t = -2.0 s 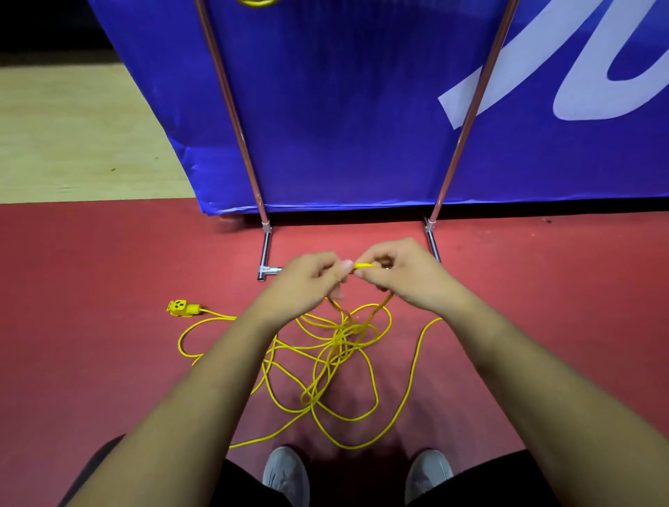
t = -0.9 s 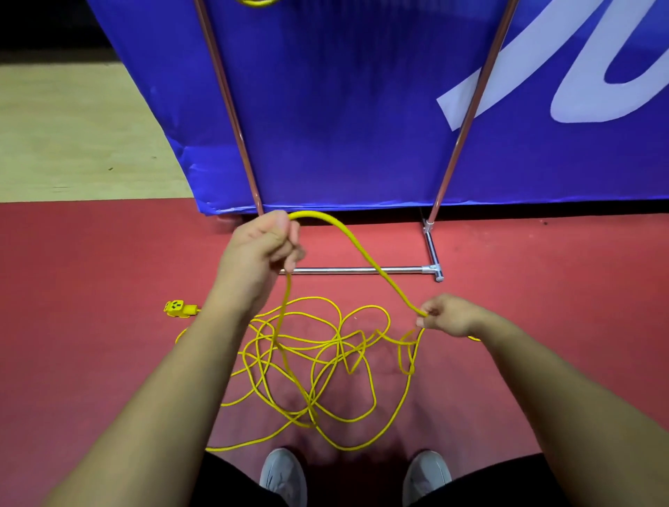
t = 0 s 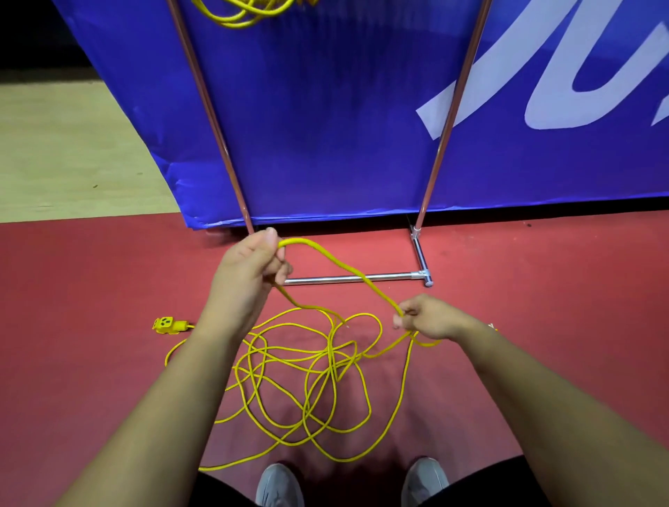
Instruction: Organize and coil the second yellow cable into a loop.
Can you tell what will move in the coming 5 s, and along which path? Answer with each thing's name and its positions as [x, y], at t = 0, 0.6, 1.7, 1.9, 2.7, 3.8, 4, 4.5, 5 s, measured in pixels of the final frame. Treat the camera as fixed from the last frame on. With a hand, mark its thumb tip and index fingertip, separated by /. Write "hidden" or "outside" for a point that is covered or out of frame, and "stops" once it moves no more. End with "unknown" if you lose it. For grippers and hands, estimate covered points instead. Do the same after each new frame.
yellow extension cable: [319, 366] [317, 383] [313, 461] [319, 433] [335, 429] [340, 501] [343, 480] [325, 421] [336, 438]
left hand: [276, 231]/[287, 254] [325, 232]/[323, 259] [279, 223]/[292, 274] [258, 241]/[274, 258] [258, 216]/[277, 249] [303, 224]/[281, 167] [376, 262]/[368, 295] [269, 266]/[240, 237] [316, 249]/[315, 278]
right hand: [397, 321]/[400, 327] [379, 300]/[384, 308] [425, 352]/[425, 354] [436, 324]/[437, 329] [451, 321]/[454, 333] [409, 213]/[398, 224] [391, 267]/[407, 275] [440, 278]/[431, 290] [408, 342]/[416, 351]

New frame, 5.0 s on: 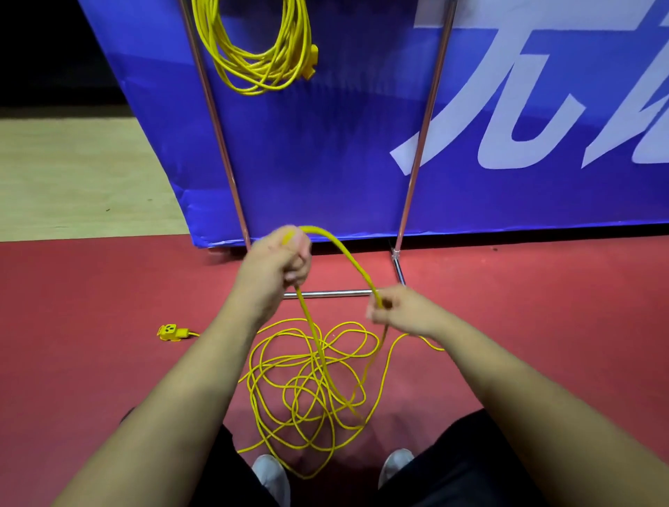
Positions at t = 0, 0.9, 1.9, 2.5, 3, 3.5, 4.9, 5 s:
yellow extension cable: [314, 368] [318, 364] [316, 353] [316, 354] [307, 359] [299, 368] [300, 373] [302, 375]
left hand: [303, 238]/[301, 254] [273, 226]/[281, 243] [299, 271]/[291, 244] [291, 239]/[299, 258] [319, 263]/[315, 279] [305, 267]/[279, 233] [267, 235]/[270, 261] [256, 235]/[259, 260]
right hand: [370, 317]/[373, 320] [395, 321]/[406, 327] [380, 302]/[383, 310] [377, 328]/[379, 335] [340, 278]/[351, 284] [350, 255]/[348, 265] [354, 353]/[365, 353] [366, 347]/[369, 351]

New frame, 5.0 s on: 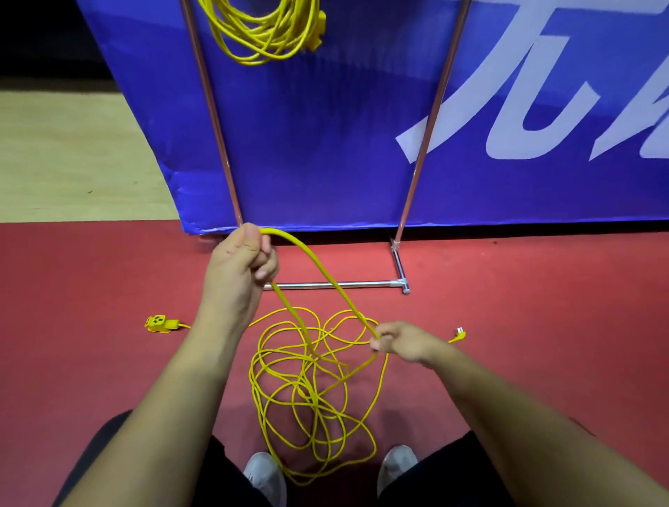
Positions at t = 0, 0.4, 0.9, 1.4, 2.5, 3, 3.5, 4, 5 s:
yellow extension cable: [308, 378] [321, 356] [323, 377] [311, 381] [291, 399] [289, 402] [303, 392] [318, 392] [307, 363]
left hand: [260, 222]/[265, 251] [278, 270]/[271, 265] [349, 298]/[344, 302] [275, 189]/[281, 218] [236, 161]/[251, 195] [286, 180]/[306, 191] [248, 176]/[266, 201] [351, 347]/[346, 350] [320, 301]/[324, 305]
right hand: [373, 346]/[378, 350] [402, 189]/[390, 188] [381, 284]/[388, 295] [357, 349]/[367, 352] [359, 347]/[362, 357] [313, 162]/[301, 180] [386, 329]/[402, 333] [359, 223]/[356, 232] [358, 224]/[351, 234]

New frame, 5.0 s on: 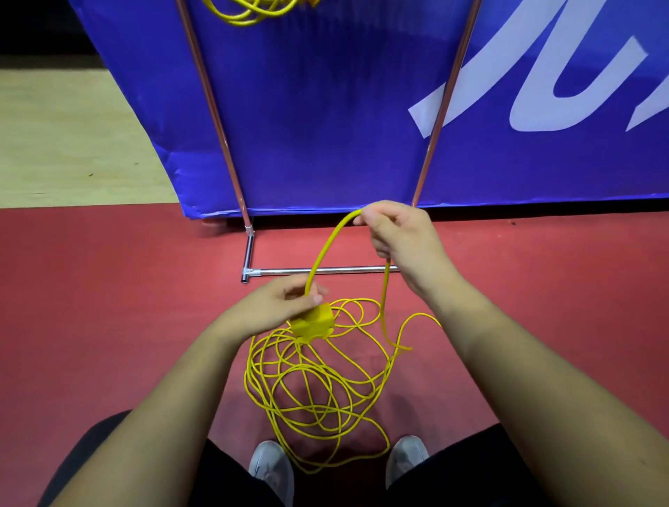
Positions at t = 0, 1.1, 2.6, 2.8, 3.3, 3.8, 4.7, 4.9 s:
yellow extension cable: [308, 368] [310, 362] [313, 355] [308, 354] [310, 352] [305, 353] [310, 352] [310, 351]
left hand: [323, 298]/[328, 302] [286, 251]/[309, 269] [313, 282]/[322, 306] [294, 267]/[301, 284] [308, 273]/[299, 294] [277, 274]/[283, 293] [303, 275]/[317, 299] [290, 261]/[288, 281]
right hand: [366, 212]/[357, 224] [387, 253]/[388, 264] [323, 287]/[324, 290] [340, 293]/[348, 296] [311, 296]/[318, 290] [360, 278]/[357, 276] [338, 271]/[349, 276] [346, 275]/[362, 282]

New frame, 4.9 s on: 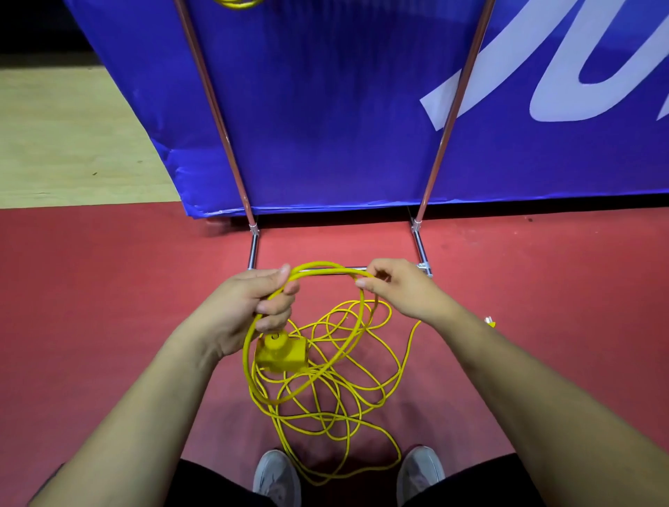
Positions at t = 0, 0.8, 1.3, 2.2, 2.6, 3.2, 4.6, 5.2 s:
yellow extension cable: [316, 368] [303, 359] [305, 363] [304, 364] [310, 367] [313, 365] [313, 366] [307, 363]
left hand: [293, 269]/[290, 292] [263, 257]/[275, 266] [295, 272]/[301, 282] [281, 280]/[291, 292] [245, 281]/[247, 293] [309, 284]/[320, 293] [299, 300]/[307, 312] [288, 269]/[304, 283]
right hand: [355, 282]/[372, 290] [375, 295]/[381, 304] [345, 281]/[346, 284] [358, 265]/[353, 270] [372, 255]/[370, 263] [325, 286]/[326, 294] [328, 286]/[326, 289] [368, 272]/[375, 280]

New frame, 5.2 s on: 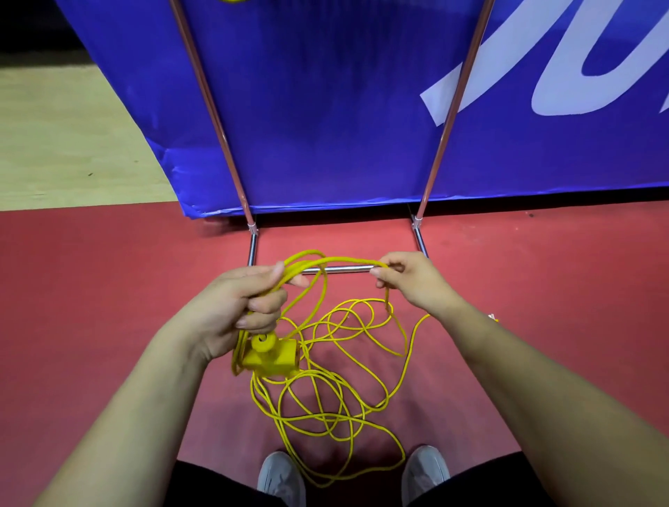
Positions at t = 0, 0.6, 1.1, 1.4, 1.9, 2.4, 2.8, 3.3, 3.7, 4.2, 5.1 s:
yellow extension cable: [310, 368] [303, 363] [305, 364] [307, 363] [305, 362] [302, 368] [303, 365] [296, 364] [298, 361] stops
left hand: [290, 273]/[306, 286] [254, 251]/[274, 261] [264, 267]/[285, 277] [265, 261]/[271, 276] [244, 245]/[255, 260] [288, 273]/[286, 285] [261, 269]/[260, 275] [249, 268]/[241, 280] [246, 283]/[255, 291] [281, 290]/[290, 302] [267, 287]/[277, 301]
right hand: [370, 273]/[378, 281] [375, 271]/[374, 277] [386, 252]/[377, 252] [384, 251]/[378, 255] [376, 284]/[379, 289] [340, 301]/[349, 305] [363, 306]/[361, 307] [389, 273]/[384, 279] [377, 259]/[369, 271] [345, 284]/[341, 296] [369, 256]/[359, 263]

